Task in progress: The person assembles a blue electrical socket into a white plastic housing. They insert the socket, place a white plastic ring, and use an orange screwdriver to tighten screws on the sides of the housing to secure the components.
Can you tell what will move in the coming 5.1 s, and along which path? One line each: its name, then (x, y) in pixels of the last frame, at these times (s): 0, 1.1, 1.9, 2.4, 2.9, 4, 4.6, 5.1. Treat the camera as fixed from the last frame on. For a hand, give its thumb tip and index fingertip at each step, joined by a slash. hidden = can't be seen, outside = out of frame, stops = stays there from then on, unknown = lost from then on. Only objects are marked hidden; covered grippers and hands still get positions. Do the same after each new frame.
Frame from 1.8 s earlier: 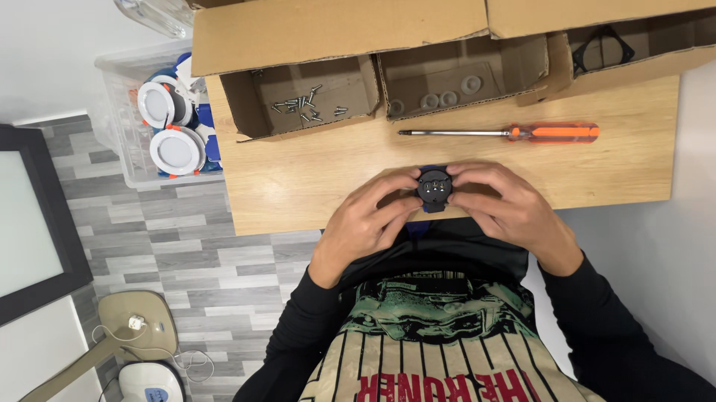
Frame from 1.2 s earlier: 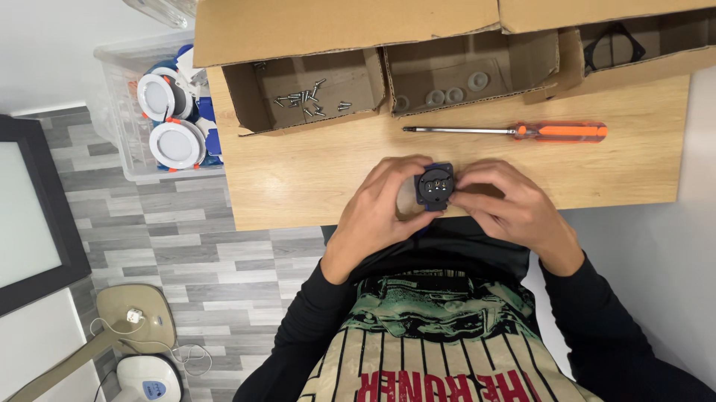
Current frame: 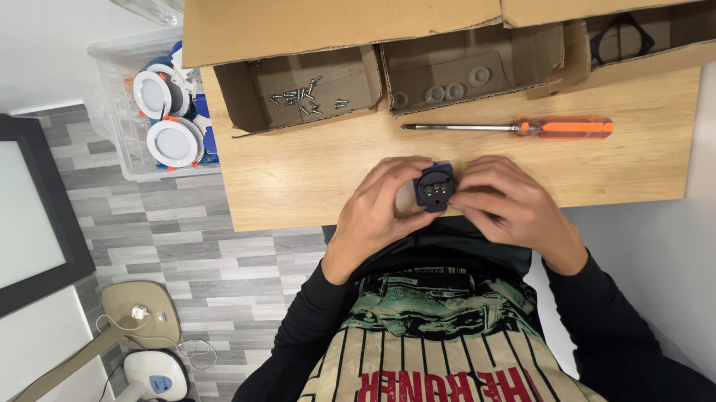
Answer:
blue and black electrical socket: (434, 188) (428, 195) (406, 163) (393, 166) (389, 164) (378, 190) (370, 191) (376, 203)
white plastic housing: hidden outside outside outside hidden (438, 194) (432, 189) (434, 189)
left hand: (442, 207)/(425, 170) (405, 196)/(407, 181) (381, 164)/(381, 168) (368, 166)/(366, 176) (361, 161)/(361, 163) (394, 223)/(361, 166) (357, 215)/(352, 189) (392, 225)/(366, 192)
right hand: (453, 201)/(451, 203) (448, 182)/(443, 177) outside outside unknown

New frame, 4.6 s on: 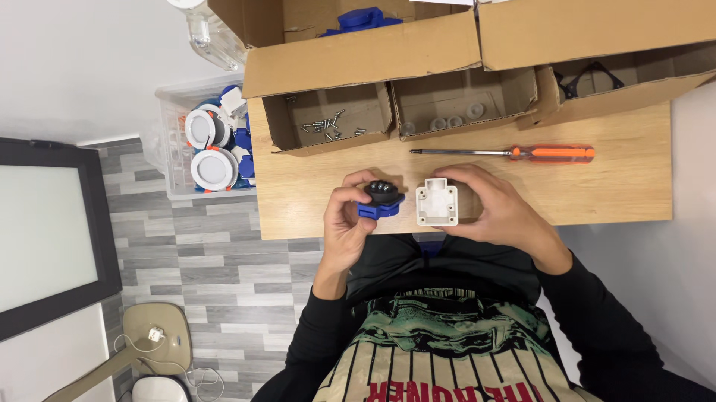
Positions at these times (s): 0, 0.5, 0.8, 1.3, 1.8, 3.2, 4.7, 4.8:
blue and black electrical socket: (380, 200) (385, 208) (393, 209) (414, 194) (438, 202) (439, 201) (428, 203) (423, 201)
white plastic housing: (436, 203) (437, 204) (437, 202) (442, 202) (450, 191) (435, 214) (410, 216) (407, 212)
small white plastic ring: hidden hidden hidden hidden hidden hidden (452, 106) (477, 116)
left hand: (369, 219)/(366, 199) (398, 227)/(377, 200) (417, 228)/(397, 197) (425, 227)/(403, 162) (455, 230)/(437, 187) (452, 223)/(441, 196) (446, 225)/(426, 197) (438, 219)/(425, 195)
right hand: (437, 226)/(436, 174) (438, 226)/(437, 174) (436, 224)/(436, 172) (436, 224)/(436, 172) (439, 227)/(438, 171) (449, 239)/(437, 165) (445, 143)/(448, 104) (467, 162)/(473, 116)

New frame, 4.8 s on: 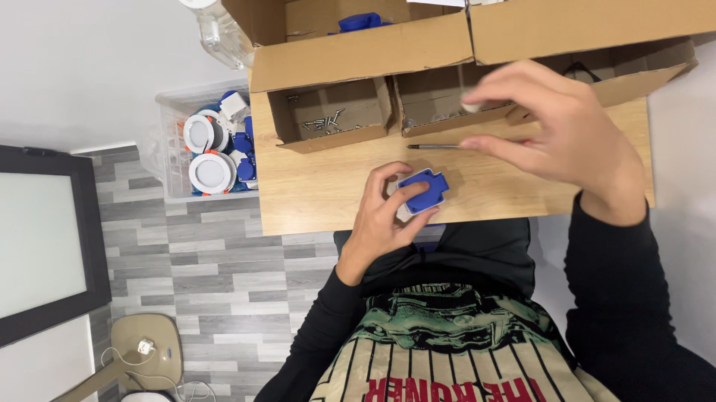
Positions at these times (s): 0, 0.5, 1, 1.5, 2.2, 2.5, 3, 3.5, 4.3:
white plastic housing: (406, 202) (408, 185) (415, 195) (434, 178) (434, 178) (436, 177) (439, 177) (432, 178) (416, 169)
small white plastic ring: (471, 105) (492, 172) (468, 184) (452, 186) (452, 187) (452, 188) (454, 189) hidden hidden
orange screwdriver: (515, 144) (515, 144) (515, 144) (515, 144) (515, 144) (515, 144) (515, 144) (507, 147) (478, 116)
left hand: (436, 208)/(424, 184) (442, 204)/(425, 179) (441, 198)/(425, 172) (441, 203)/(424, 175) (430, 206)/(427, 192) (430, 201)/(429, 197) (431, 204)/(433, 202) (433, 206)/(434, 190) (427, 201)/(425, 180)
right hand: (464, 148)/(468, 105) (483, 182)/(488, 164) (464, 193)/(467, 174) (453, 192)/(452, 182) (450, 196)/(452, 186) (448, 192)/(452, 185) (450, 194)/(457, 189) (526, 161)/(530, 142) (561, 141)/(559, 110)

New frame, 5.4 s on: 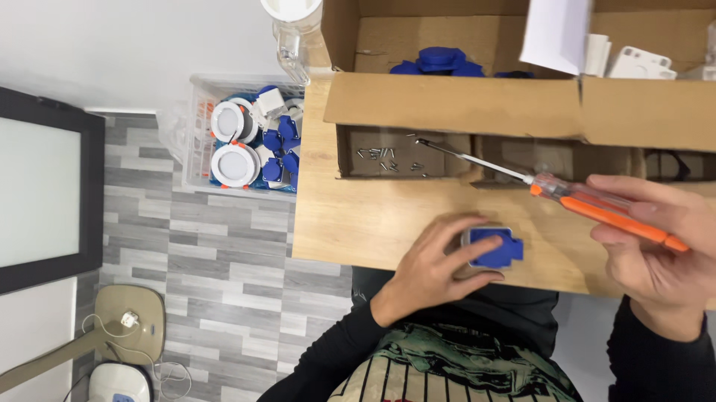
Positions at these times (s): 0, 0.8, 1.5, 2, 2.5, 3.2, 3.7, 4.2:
blue and black electrical socket: (493, 248) (505, 268) (505, 268) (505, 268) (505, 261) stops
white plastic housing: (469, 248) (482, 271) (482, 271) (482, 271) (484, 277) (477, 274) stops
orange screwdriver: (541, 185) (633, 291) (635, 280) (658, 270) (664, 295) (635, 323) (615, 298) (626, 309)
small metal screw: (418, 141) (461, 240) (452, 241) (473, 257) (527, 275) (558, 304) (545, 291) (559, 299)
left hand: (501, 277)/(496, 236) (468, 246)/(465, 229) (454, 253)/(448, 244) (475, 267)/(472, 266) (518, 288)/(529, 269) (499, 279)/(523, 259) (499, 285)/(521, 259) (501, 285)/(522, 259)
right hand: (597, 230)/(629, 209) outside outside outside/(713, 250) outside/(713, 263) (651, 330)/outside (569, 321)/(665, 251) (613, 325)/(667, 269)

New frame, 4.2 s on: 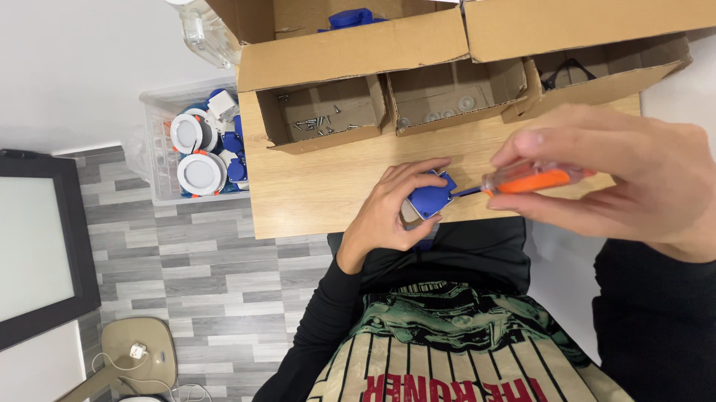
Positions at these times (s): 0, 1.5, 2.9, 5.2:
orange screwdriver: (494, 184) (504, 202) (493, 204) (573, 178)
right hand: (506, 211)/(516, 137) (568, 200)/(514, 185) (472, 234)/(507, 188) (596, 190)/(611, 195)

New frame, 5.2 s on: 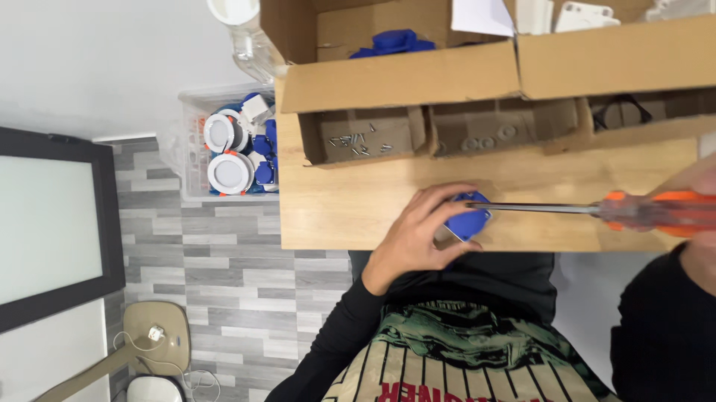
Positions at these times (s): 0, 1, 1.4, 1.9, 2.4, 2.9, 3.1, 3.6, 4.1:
white plastic housing: (450, 230) (453, 200) (454, 209) (454, 209) (454, 209) (454, 209) (454, 209) (454, 230) (448, 237)
orange screwdriver: (611, 210) (433, 132) (485, 147) (596, 236) (598, 250) (590, 255) (606, 252) (626, 242) (592, 240)
small metal screw: hidden (358, 120) (366, 133) (428, 204) (437, 225) (442, 230) (457, 238) (497, 241) (501, 242)
left hand: (483, 251)/(474, 207) (471, 231)/(459, 186) (458, 238)/(444, 192) (433, 223)/(423, 197) (441, 227)/(441, 217) (437, 229)/(442, 223) (450, 234)/(457, 231) (474, 245)/(487, 210) (481, 246)/(484, 214)
right hand: (636, 225)/(652, 233) (455, 152)/(462, 129) (530, 169)/(600, 147) (680, 264)/outside (674, 272)/outside (666, 278)/outside (681, 275)/(661, 239) (715, 255)/(692, 208) (652, 258)/outside

